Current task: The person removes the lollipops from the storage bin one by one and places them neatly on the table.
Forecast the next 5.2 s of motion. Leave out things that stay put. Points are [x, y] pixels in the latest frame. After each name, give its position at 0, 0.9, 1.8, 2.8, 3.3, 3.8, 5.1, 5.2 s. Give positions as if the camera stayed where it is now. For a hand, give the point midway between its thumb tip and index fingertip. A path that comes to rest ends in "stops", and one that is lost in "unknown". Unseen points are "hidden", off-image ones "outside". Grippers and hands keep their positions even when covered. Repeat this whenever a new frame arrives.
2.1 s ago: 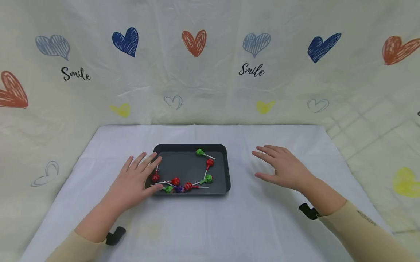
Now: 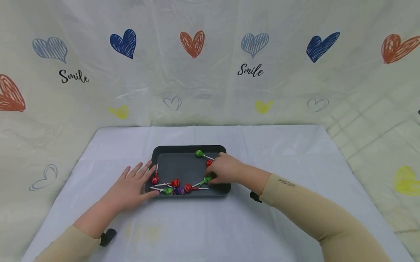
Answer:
green lollipop: [207, 180] [215, 170] [247, 161] [245, 167] stops
right hand: [213, 183] [221, 170] [253, 162] [251, 164] [249, 167] [246, 160] [215, 164] [215, 164]

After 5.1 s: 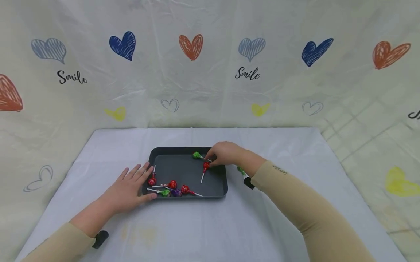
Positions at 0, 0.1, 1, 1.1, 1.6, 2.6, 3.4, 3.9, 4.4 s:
red lollipop: [206, 167] [206, 167] [206, 167] [206, 168] [208, 170] [217, 162] [253, 162] [251, 167] [248, 167]
right hand: [213, 165] [213, 165] [210, 168] [210, 168] [212, 170] [222, 162] [258, 162] [256, 166] [253, 167]

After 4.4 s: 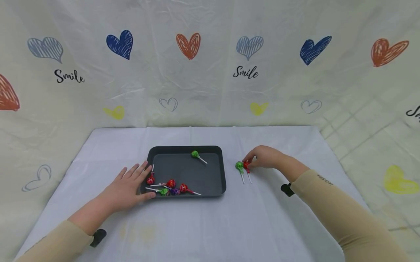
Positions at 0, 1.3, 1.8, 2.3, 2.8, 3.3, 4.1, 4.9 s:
green lollipop: [196, 154] [196, 154] [196, 154] [195, 154] [196, 155] [202, 165] [203, 169] [215, 157]
right hand: [252, 165] [217, 153] [204, 153] [199, 154] [201, 156] [206, 166] [206, 170] [219, 158]

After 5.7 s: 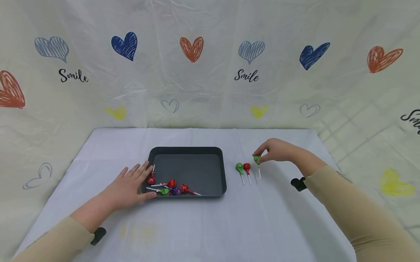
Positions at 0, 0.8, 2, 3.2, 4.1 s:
right hand: [262, 161] [259, 167] [254, 159] [199, 173] [188, 190]

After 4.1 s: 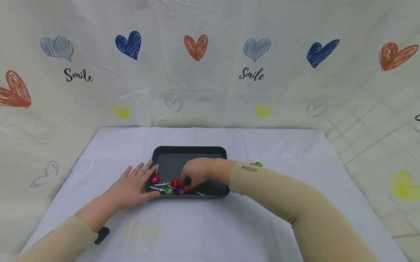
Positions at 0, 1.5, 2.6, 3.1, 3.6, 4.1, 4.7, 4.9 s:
red lollipop: [188, 188] [198, 177] [232, 155] [262, 161] [267, 165] stops
right hand: [191, 190] [200, 177] [236, 156] [265, 160] [272, 164] [270, 166] [268, 160] [264, 158]

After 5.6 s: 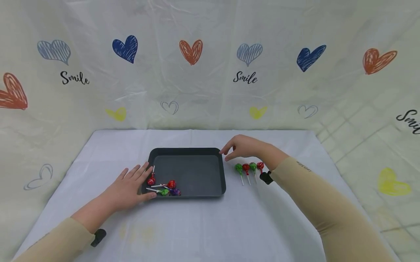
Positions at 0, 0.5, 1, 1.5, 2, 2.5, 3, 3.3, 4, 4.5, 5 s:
red lollipop: [172, 185] [172, 185] [172, 185] [171, 184] [170, 184] [172, 178] [186, 173] [193, 172] stops
right hand: [228, 158] [200, 165] [182, 177] [175, 185] [174, 187] [177, 182] [192, 175] [198, 174] [198, 169] [198, 173] [198, 173]

